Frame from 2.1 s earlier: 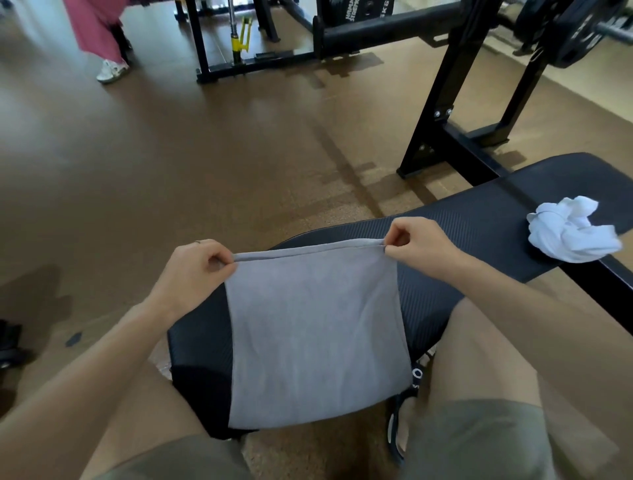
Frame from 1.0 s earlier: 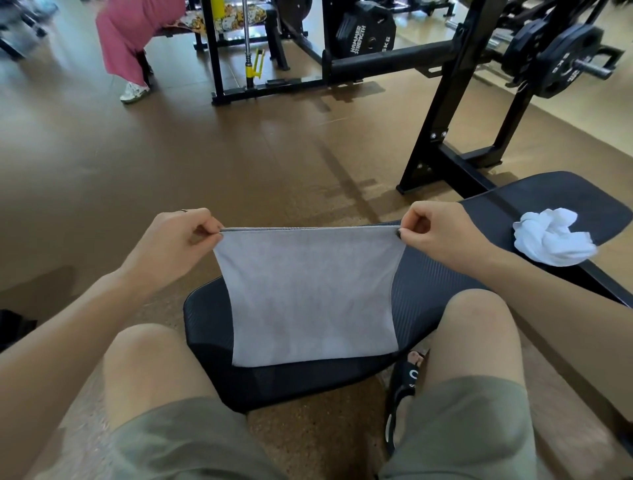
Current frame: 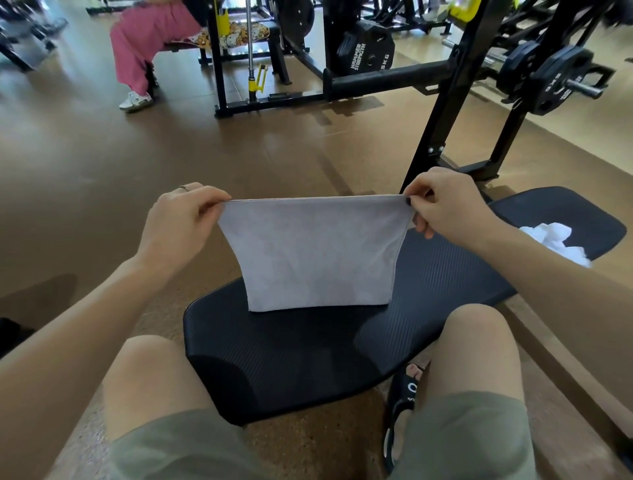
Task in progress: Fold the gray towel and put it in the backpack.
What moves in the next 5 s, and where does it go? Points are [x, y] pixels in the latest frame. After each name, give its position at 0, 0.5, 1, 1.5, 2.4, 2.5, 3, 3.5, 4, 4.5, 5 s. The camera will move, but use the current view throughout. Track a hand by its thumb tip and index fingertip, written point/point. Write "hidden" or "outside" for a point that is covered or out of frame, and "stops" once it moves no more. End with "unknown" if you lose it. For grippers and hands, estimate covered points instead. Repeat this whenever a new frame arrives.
gray towel: [316, 252] [321, 168] [327, 296] [325, 310] [324, 309] [324, 309] [323, 309] [321, 311] [324, 314] stops
left hand: [214, 205]/[227, 201] [218, 126]/[229, 126] [253, 357]/[258, 360] [224, 395]/[245, 386] [306, 377]/[309, 355] [301, 381]/[308, 368] [314, 379]/[324, 369] [316, 374]/[325, 363] [334, 382]/[348, 373] [339, 380]/[348, 374] [347, 384]/[349, 377]
right hand: [419, 196]/[409, 203] [425, 130]/[418, 128] [408, 343]/[406, 344] [412, 370]/[408, 367] [366, 363]/[371, 329] [366, 371]/[369, 334] [355, 371]/[355, 363] [389, 372]/[382, 368] [414, 385]/[404, 379] [406, 381]/[402, 377] [405, 392]/[400, 385]

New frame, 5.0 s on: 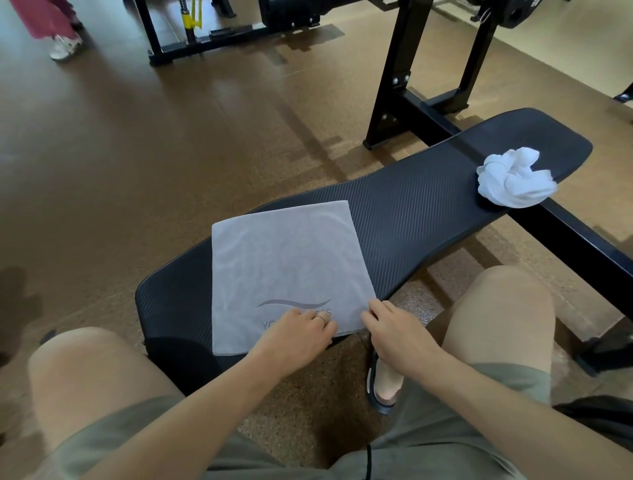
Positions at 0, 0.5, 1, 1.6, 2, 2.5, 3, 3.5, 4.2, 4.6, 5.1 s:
gray towel: [287, 275] [287, 275] [286, 274] [292, 280] [296, 280] [292, 279] [276, 276] [253, 283] [251, 289] stops
left hand: [318, 340]/[320, 332] [323, 340]/[324, 332] [339, 336]/[337, 331] [266, 241]/[251, 215] [247, 243]/[236, 222] [358, 332]/[361, 307] [319, 318]/[312, 332] [235, 343]/[238, 342] [222, 342]/[220, 356] [213, 341]/[207, 359] [203, 337]/[200, 357]
right hand: [377, 338]/[371, 332] [381, 338]/[373, 331] [355, 327]/[345, 318] [306, 230]/[309, 204] [340, 215]/[346, 198] [348, 204]/[348, 201] [327, 187]/[321, 182] [252, 205]/[241, 204] [224, 220]/[227, 224] [227, 216]/[229, 218] [224, 215]/[230, 218]

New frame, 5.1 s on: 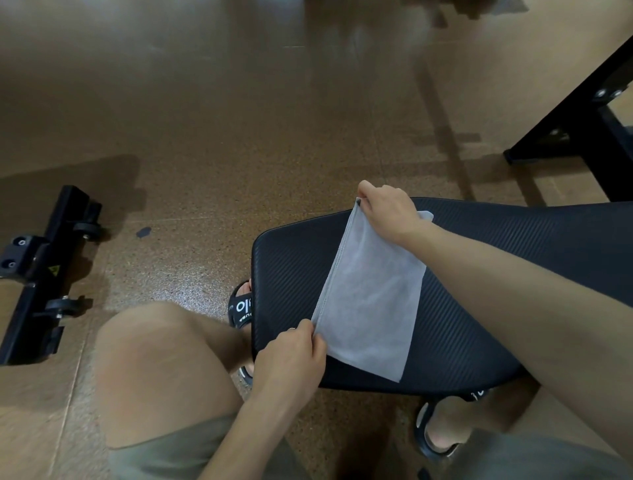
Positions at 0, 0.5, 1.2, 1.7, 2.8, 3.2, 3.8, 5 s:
gray towel: [373, 292] [369, 291] [365, 289] [365, 287] [364, 284] [364, 285] [377, 283] [380, 274]
left hand: [317, 326]/[310, 347] [307, 325]/[301, 343] [300, 322]/[295, 336] [300, 322]/[294, 330] [366, 249]/[354, 229] [374, 240]/[367, 207] [344, 362]/[338, 323] [344, 353]/[339, 320]
right hand: [365, 194]/[368, 199] [370, 196]/[373, 202] [367, 195]/[371, 200] [375, 194]/[374, 184] [388, 268]/[394, 239] [411, 241]/[422, 214] [361, 384]/[357, 333] [377, 331]/[369, 324]

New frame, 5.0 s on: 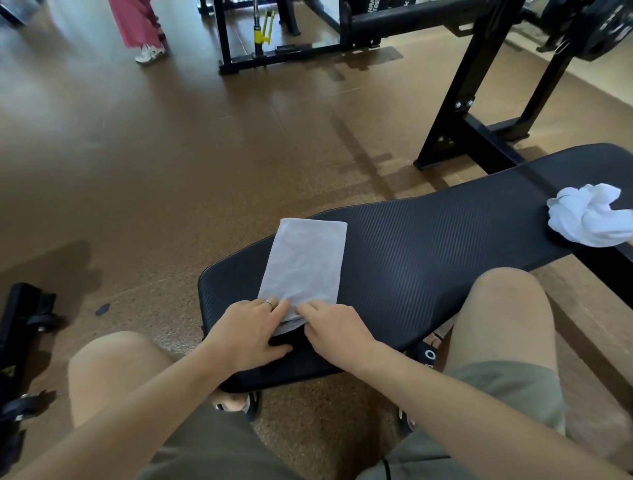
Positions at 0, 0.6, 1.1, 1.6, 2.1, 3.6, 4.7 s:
gray towel: [303, 273] [310, 286] [310, 286] [308, 285] [307, 285] [311, 293] [306, 287]
left hand: [288, 347]/[279, 321] [263, 352]/[283, 348] [290, 338]/[280, 339] [283, 302]/[277, 322] [281, 302]/[280, 320] [280, 368]/[290, 356] [283, 330]/[284, 316]
right hand: [310, 320]/[304, 317] [338, 335]/[336, 336] [352, 321]/[356, 332] [348, 288]/[354, 304] [348, 285]/[353, 297] [360, 321]/[370, 334] [348, 286]/[353, 294]

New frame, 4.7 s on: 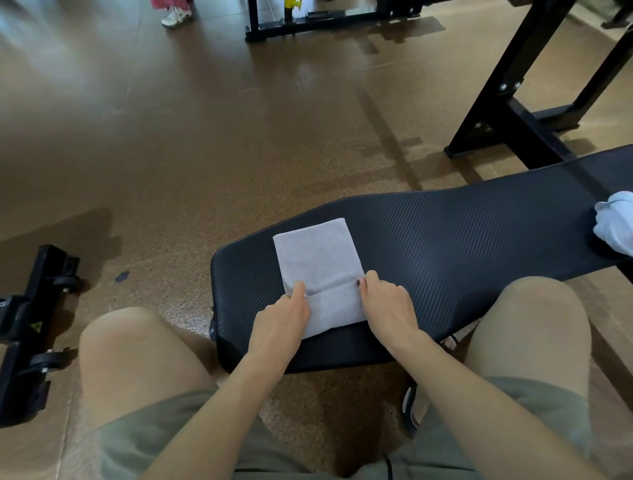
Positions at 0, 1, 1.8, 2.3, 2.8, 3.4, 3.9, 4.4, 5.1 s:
gray towel: [319, 277] [319, 271] [322, 285] [321, 283] [321, 279] [324, 298] [326, 311] [365, 346] outside
left hand: [292, 319]/[294, 305] [299, 324]/[305, 314] [291, 298]/[291, 290] [291, 315]/[303, 296] [317, 318]/[321, 279] [294, 311]/[293, 306] [300, 303]/[293, 310] [365, 352]/[367, 342] outside
right hand: [363, 280]/[368, 288] [365, 314]/[350, 300] [360, 278]/[360, 272] [362, 297]/[357, 284] [347, 311]/[339, 275] [358, 312]/[362, 307] [358, 300]/[356, 279] [396, 314]/[397, 304] outside

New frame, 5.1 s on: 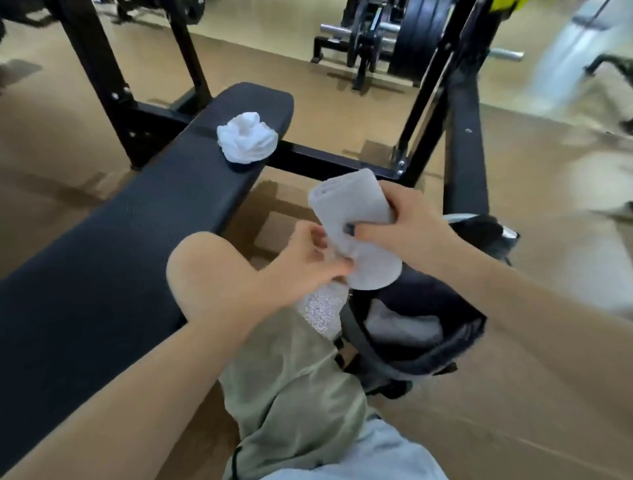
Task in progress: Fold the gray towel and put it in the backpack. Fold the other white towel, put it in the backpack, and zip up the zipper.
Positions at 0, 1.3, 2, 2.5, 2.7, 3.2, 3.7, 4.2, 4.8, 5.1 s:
gray towel: [356, 228] [394, 305] hidden hidden hidden hidden hidden hidden hidden hidden
white towel: [246, 139] [246, 139] [243, 149] [158, 240] [127, 269] [90, 264] [69, 301] [99, 260] [79, 326] [68, 338]
left hand: [354, 269]/[338, 247] [202, 189]/[202, 190] [187, 202]/[175, 184] [125, 215]/[110, 225] [95, 231]/[72, 250] outside outside outside/[1, 309] outside outside
right hand: [353, 229]/[354, 206] [255, 187]/[253, 173] [226, 160]/[227, 154] [129, 197]/[114, 204] [98, 207]/[87, 219] [53, 192]/[70, 198] [7, 261]/outside [36, 178]/[49, 186] [105, 240]/[49, 216] [23, 292]/[28, 282]

